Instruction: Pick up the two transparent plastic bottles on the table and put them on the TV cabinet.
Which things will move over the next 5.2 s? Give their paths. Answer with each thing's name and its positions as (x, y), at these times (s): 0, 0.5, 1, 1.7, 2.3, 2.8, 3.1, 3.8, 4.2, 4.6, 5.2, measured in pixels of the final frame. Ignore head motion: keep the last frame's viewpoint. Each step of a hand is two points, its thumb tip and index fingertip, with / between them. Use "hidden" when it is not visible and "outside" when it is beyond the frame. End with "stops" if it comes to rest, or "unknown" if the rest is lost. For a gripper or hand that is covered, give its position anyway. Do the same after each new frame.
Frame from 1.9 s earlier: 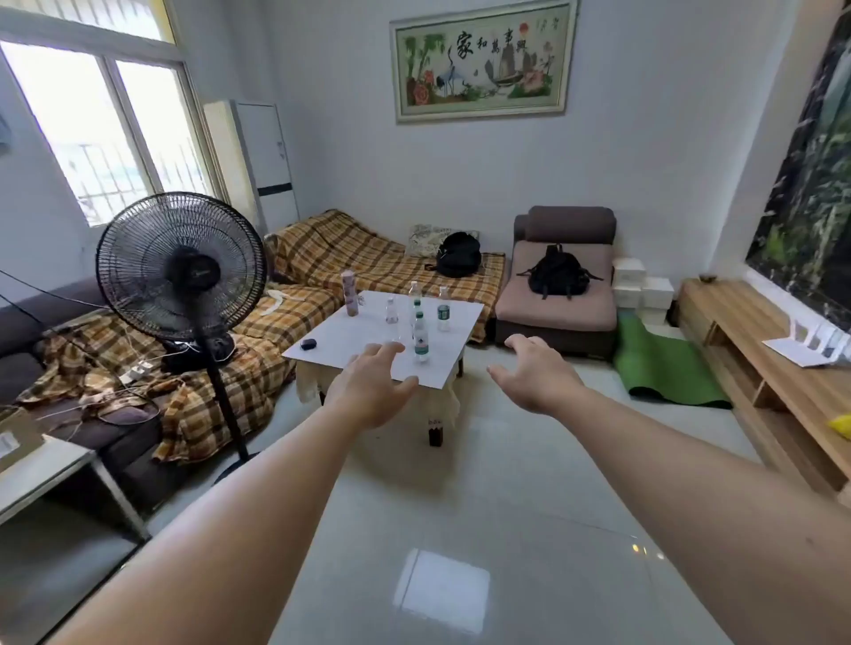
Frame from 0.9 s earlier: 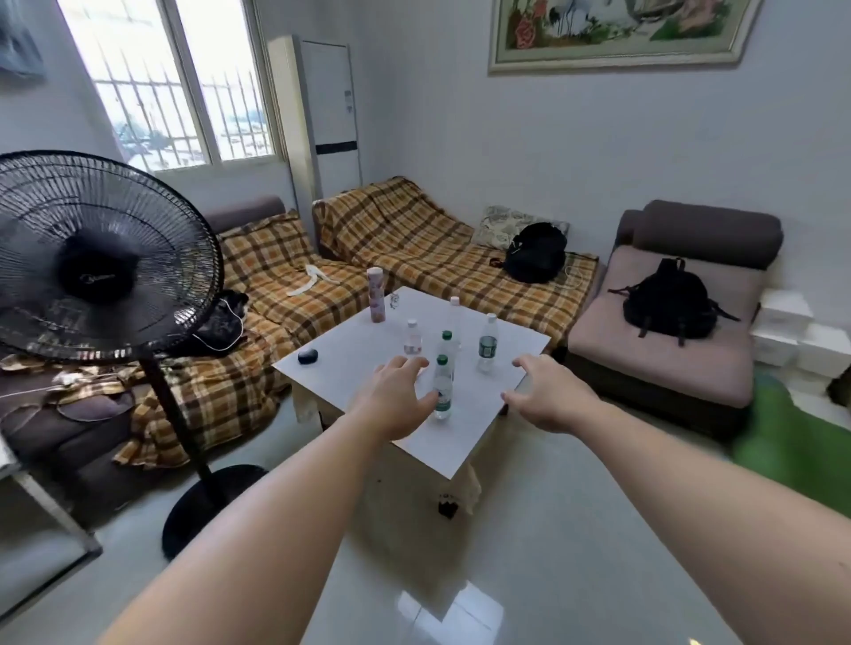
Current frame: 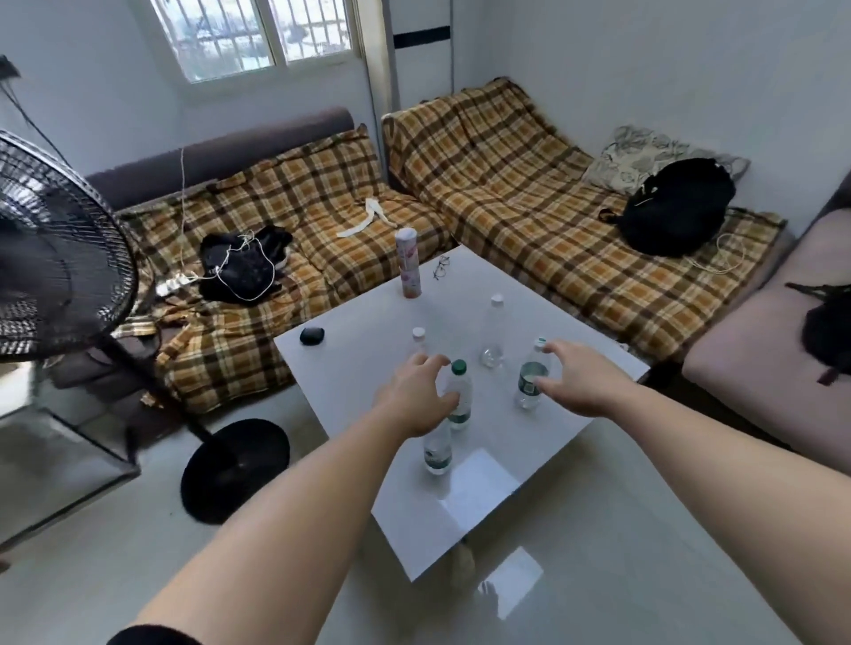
clear unlabeled bottle with white cap: (493, 332) (493, 332) (493, 332) (493, 332) (502, 332) (493, 332) (499, 316) (653, 367) outside outside hidden
green-labeled bottle with white cap: (533, 375) (533, 375) (533, 375) (533, 375) (528, 372) (526, 324) (538, 306) (761, 410) outside hidden hidden
left hand: (459, 389)/(448, 360) (439, 355)/(421, 337) (422, 333)/(408, 323) (506, 296)/(501, 286) (496, 311)/(501, 307) (497, 308)/(497, 302) (504, 295)/(502, 287) (682, 346)/(689, 338) outside unknown
right hand: (533, 375)/(543, 346) (496, 338)/(496, 318) (467, 328)/(465, 317) (524, 320)/(519, 319) (542, 341)/(536, 338) (530, 293)/(524, 295) (546, 274)/(541, 272) (813, 369)/(799, 362) outside unknown

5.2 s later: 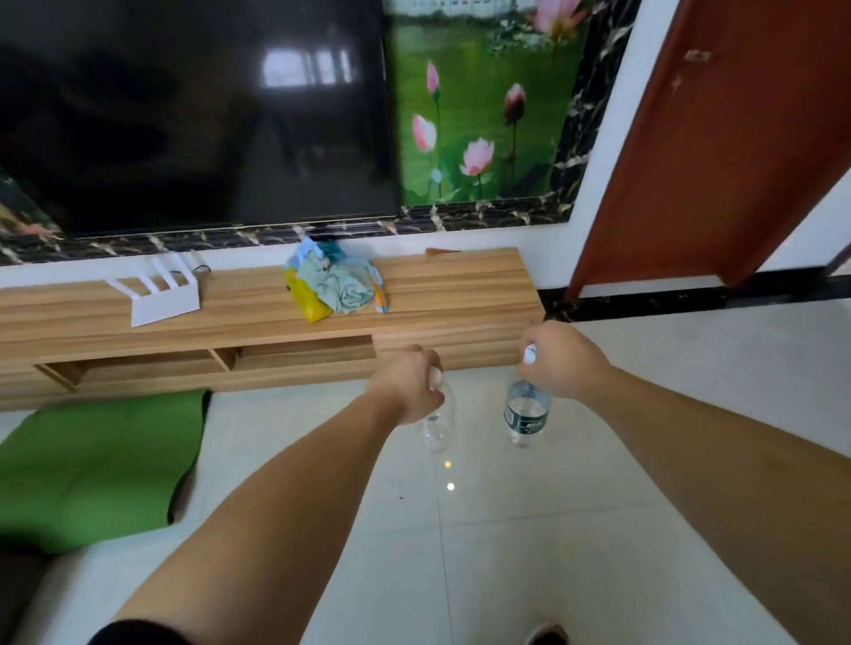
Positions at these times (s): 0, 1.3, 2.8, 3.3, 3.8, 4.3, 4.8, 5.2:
clear unlabeled bottle with white cap: (437, 415) (494, 277) (487, 213) (478, 234) (477, 245) stops
green-labeled bottle with white cap: (527, 402) (558, 246) (529, 191) (511, 218) (504, 235) stops
left hand: (436, 390)/(438, 373) (499, 247)/(503, 239) (496, 180)/(492, 175) (486, 201)/(479, 199) (485, 216)/(477, 215) (484, 223)/(475, 221) (477, 219)/(472, 214) (478, 215)/(477, 212)
right hand: (523, 368)/(526, 359) (571, 220)/(566, 212) (534, 169)/(530, 165) (518, 199)/(511, 196) (510, 215)/(503, 215) (503, 223)/(500, 221) (507, 220)/(503, 220) (511, 216)/(504, 216)

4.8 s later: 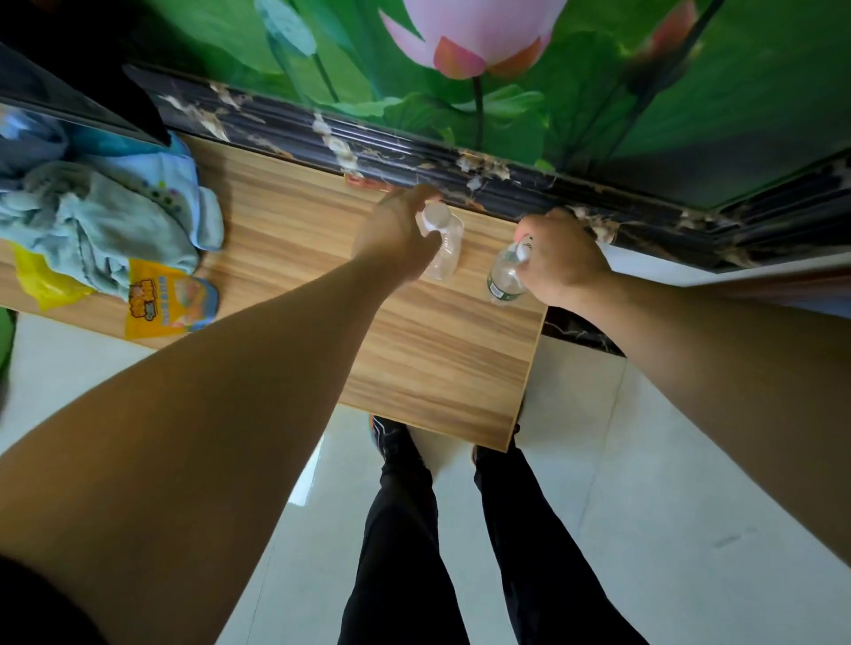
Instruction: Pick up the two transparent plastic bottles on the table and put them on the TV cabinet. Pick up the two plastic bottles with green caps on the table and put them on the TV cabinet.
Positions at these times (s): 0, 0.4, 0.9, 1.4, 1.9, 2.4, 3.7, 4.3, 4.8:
left hand: (434, 228)/(435, 187) (432, 229)/(442, 201) (435, 185)/(425, 136) (193, 271)/(160, 176) unknown
right hand: (526, 258)/(520, 242) (540, 256)/(530, 234) (543, 213)/(535, 160) (416, 221)/(383, 107) unknown

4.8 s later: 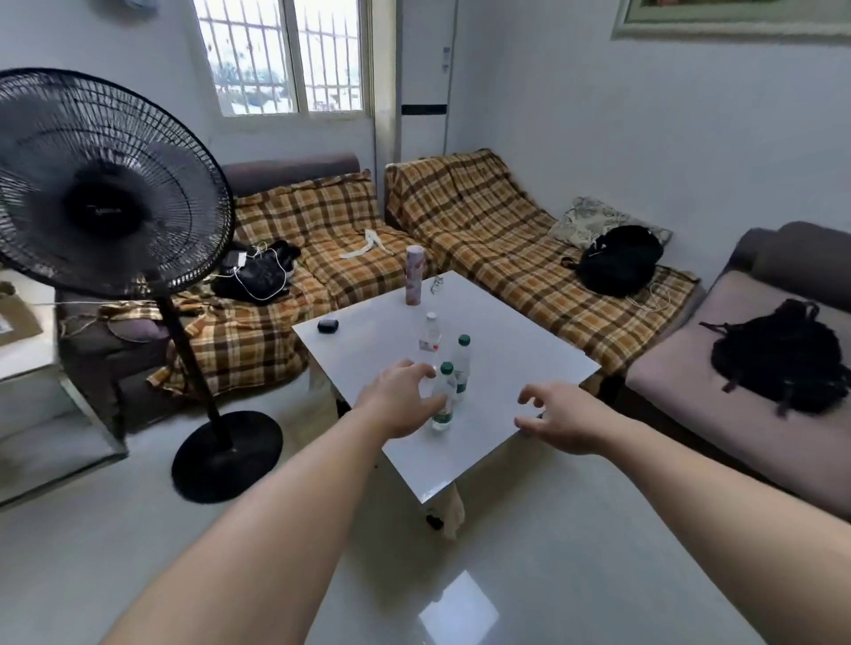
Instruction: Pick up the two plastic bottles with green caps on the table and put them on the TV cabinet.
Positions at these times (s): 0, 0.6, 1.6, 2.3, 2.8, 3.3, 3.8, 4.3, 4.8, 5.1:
plastic bottle with green cap: (443, 398) (443, 398) (443, 398) (443, 398) (445, 399) (452, 381) (483, 343) (561, 404) outside outside
plastic bottle with green cap: (460, 364) (460, 364) (460, 364) (460, 364) (465, 368) (493, 350) (529, 332) (626, 421) outside outside
left hand: (446, 390)/(435, 372) (440, 326)/(429, 319) (433, 317)/(420, 319) (459, 366)/(441, 362) (453, 372)/(446, 369) (459, 345)/(458, 344) (491, 313)/(492, 309) (583, 379)/(585, 372) outside outside
right hand: (512, 416)/(520, 399) (486, 335)/(488, 327) (456, 308)/(454, 308) (473, 348)/(455, 343) (477, 348)/(466, 350) (499, 328)/(491, 327) (530, 312)/(529, 308) (639, 391)/(648, 391) outside outside

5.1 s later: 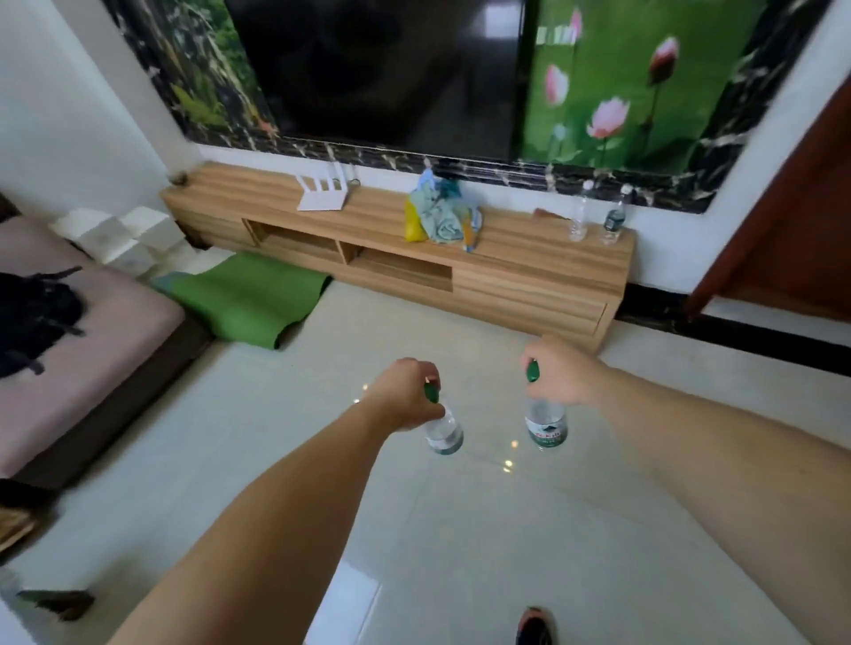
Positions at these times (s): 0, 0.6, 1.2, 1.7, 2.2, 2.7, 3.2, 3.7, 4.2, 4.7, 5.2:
plastic bottle with green cap: (441, 424) (557, 430) (553, 358) (557, 265) (579, 222) (586, 198) (560, 205) (549, 202) (559, 210) (555, 199) (557, 201)
plastic bottle with green cap: (544, 412) (682, 445) (665, 349) (628, 254) (652, 213) (644, 182) (610, 181) (588, 193) (580, 216) (581, 210) (586, 212)
left hand: (439, 406)/(437, 388) (581, 406)/(584, 391) (581, 321)/(579, 309) (572, 235)/(572, 227) (594, 188)/(595, 183) (597, 169)/(597, 164) (567, 179)/(565, 179) (559, 179)/(554, 178) (557, 195)/(557, 195) (559, 183)/(556, 182) (561, 125)/(553, 121)
right hand: (534, 387)/(528, 377) (699, 418)/(696, 411) (673, 319)/(671, 311) (639, 234)/(640, 233) (652, 189)/(651, 185) (651, 169)/(649, 166) (614, 168)/(613, 166) (591, 184)/(594, 180) (583, 206)/(582, 204) (585, 197)/(584, 196) (584, 124)/(582, 121)

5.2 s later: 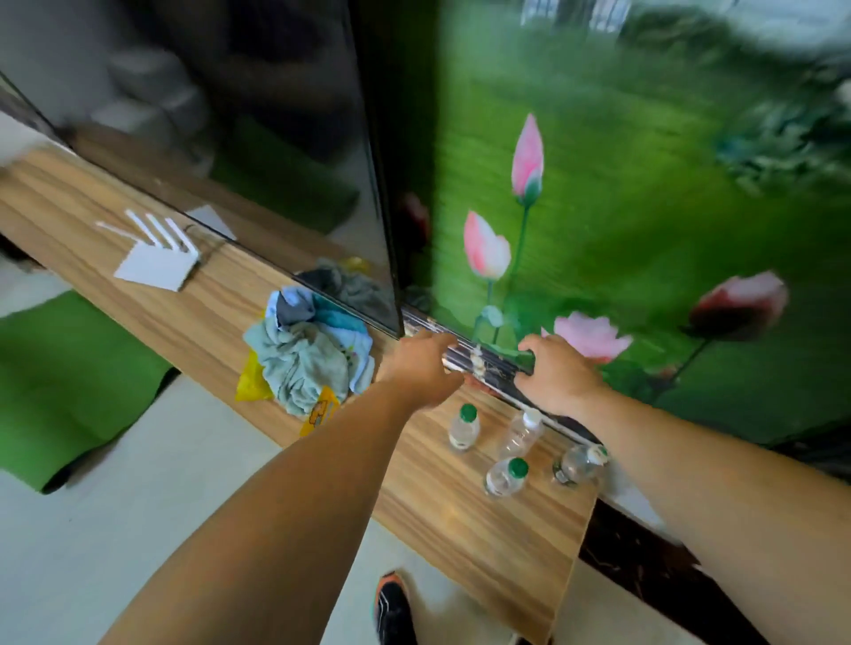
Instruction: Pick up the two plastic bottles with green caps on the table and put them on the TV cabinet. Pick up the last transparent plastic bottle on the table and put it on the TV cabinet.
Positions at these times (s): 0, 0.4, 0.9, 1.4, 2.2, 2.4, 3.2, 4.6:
left hand: (458, 371)/(454, 338) (381, 419)/(359, 375) unknown
right hand: (513, 374)/(518, 348) (437, 401)/(432, 366) outside unknown

